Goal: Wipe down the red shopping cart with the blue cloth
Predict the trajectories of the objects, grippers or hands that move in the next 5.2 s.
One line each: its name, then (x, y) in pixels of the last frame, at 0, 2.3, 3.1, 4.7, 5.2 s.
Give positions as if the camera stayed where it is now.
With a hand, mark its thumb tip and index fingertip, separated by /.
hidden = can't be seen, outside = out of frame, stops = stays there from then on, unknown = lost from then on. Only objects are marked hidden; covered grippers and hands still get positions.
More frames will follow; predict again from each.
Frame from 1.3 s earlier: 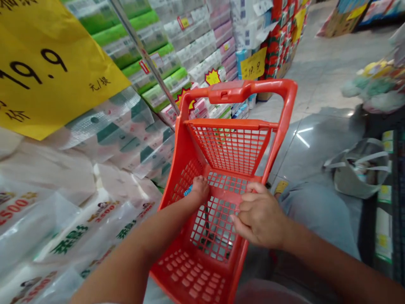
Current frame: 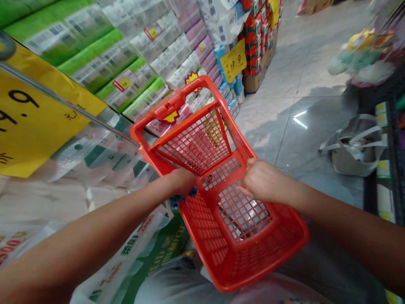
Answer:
red shopping cart: (218, 182) (201, 192) (220, 203) (227, 179) (225, 181)
blue cloth: (180, 199) (227, 293) (191, 256) (134, 176) (139, 192)
left hand: (184, 188)/(187, 186) (218, 277)/(221, 279) (183, 264)/(191, 243) (141, 189)/(140, 173) (140, 203)/(136, 186)
right hand: (238, 188)/(251, 185) (226, 199)/(240, 193) (234, 197)/(241, 195) (256, 160)/(242, 162) (241, 151)/(228, 148)

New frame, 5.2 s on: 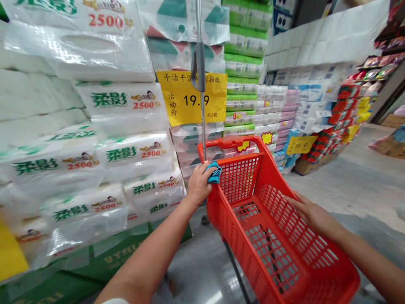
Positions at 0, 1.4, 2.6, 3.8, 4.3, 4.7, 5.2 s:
red shopping cart: (263, 220) (281, 214) (269, 205) (242, 199) stops
blue cloth: (214, 173) (192, 175) (232, 224) (223, 254) (227, 223) (233, 222) (247, 226)
left hand: (207, 180)/(216, 168) (187, 177)/(191, 166) (223, 232)/(237, 219) (214, 256)/(223, 240) (228, 232)/(227, 212) (232, 233)/(235, 213) (241, 237)/(247, 216)
right hand: (297, 206)/(283, 196) (273, 216)/(281, 228) (283, 209)/(286, 220) (259, 198)/(260, 207) (259, 199)/(260, 208) (257, 201)/(257, 208) (281, 212)/(285, 219)

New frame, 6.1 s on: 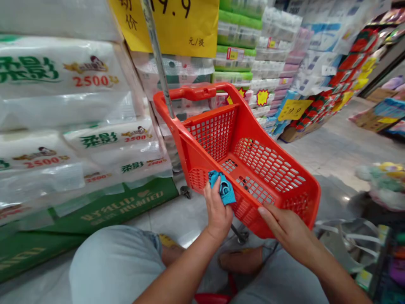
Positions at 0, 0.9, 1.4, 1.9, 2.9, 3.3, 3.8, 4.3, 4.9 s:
red shopping cart: (237, 160) (248, 172) (252, 168) (253, 167) (249, 164) (248, 163) (257, 158) (266, 166) (278, 157)
blue cloth: (223, 187) (223, 168) (217, 167) (216, 171) (235, 224) (229, 229) (230, 228) (216, 228) (216, 174)
left hand: (222, 196)/(217, 177) (222, 179)/(219, 163) (217, 172)/(218, 162) (217, 175)/(218, 164) (231, 222)/(233, 207) (226, 235)/(227, 217) (230, 231)/(228, 216) (215, 225)/(213, 210) (218, 184)/(217, 174)
right hand: (258, 211)/(259, 223) (232, 215)/(235, 206) (241, 217)/(248, 206) (243, 225)/(251, 209) (239, 202)/(237, 214) (232, 195)/(230, 208) (273, 244)/(265, 237) (245, 236)/(243, 225) (234, 196)/(241, 195)

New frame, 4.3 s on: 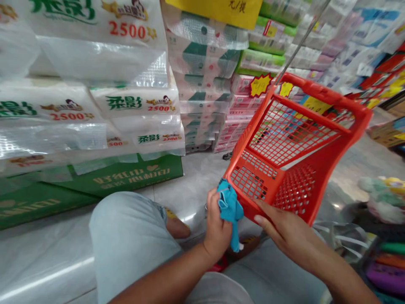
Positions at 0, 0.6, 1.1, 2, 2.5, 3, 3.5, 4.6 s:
red shopping cart: (288, 156) (302, 148) (292, 145) (288, 145) (295, 142) (293, 146) (291, 151) (293, 162)
blue cloth: (229, 205) (230, 158) (228, 167) (243, 189) (225, 162) (226, 169) (226, 165) (234, 156)
left hand: (228, 203)/(228, 189) (230, 168)/(231, 158) (229, 174)/(228, 165) (240, 189)/(238, 175) (225, 169)/(226, 158) (226, 173)/(221, 162) (225, 168)/(220, 155) (232, 163)/(227, 149)
right hand: (256, 216)/(252, 207) (248, 180)/(253, 181) (243, 171)/(250, 172) (280, 183)/(277, 178) (264, 166)/(258, 162) (253, 157)/(248, 152) (237, 149)/(236, 141) (279, 158)/(290, 171)

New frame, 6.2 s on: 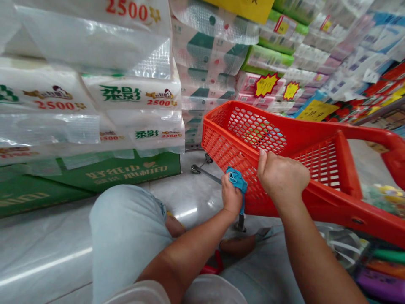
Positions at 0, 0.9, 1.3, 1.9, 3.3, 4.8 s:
red shopping cart: (288, 165) (284, 161) (306, 157) (341, 152) (364, 152) (341, 170)
blue cloth: (237, 182) (252, 197) (266, 197) (266, 188) (260, 194) hidden
left hand: (238, 188)/(237, 173) (242, 205)/(248, 192) (256, 201)/(262, 192) (260, 182)/(271, 173) (260, 193)/(264, 188) unknown
right hand: (265, 153)/(272, 163) (357, 173)/(340, 162) unknown

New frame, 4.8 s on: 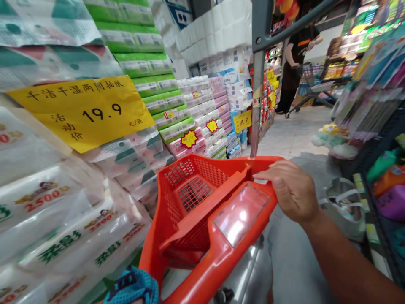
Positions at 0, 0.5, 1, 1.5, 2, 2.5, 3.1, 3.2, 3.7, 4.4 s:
red shopping cart: (202, 207) (216, 203) (225, 189) (222, 187) (213, 187) (213, 197) (215, 207) (215, 207) (216, 202) (211, 195)
blue cloth: hidden hidden hidden (186, 217) (165, 219) (164, 261) (133, 274) (131, 267) (168, 249) (201, 219)
right hand: (272, 181)/(255, 181) (309, 198)/(293, 204) (269, 220)/(265, 229) (245, 228)/(244, 227) (249, 220)/(238, 213) (228, 194)/(228, 207) (220, 202)/(229, 212) (221, 203)/(230, 213) (210, 211)/(219, 219) (240, 196)/(252, 210)

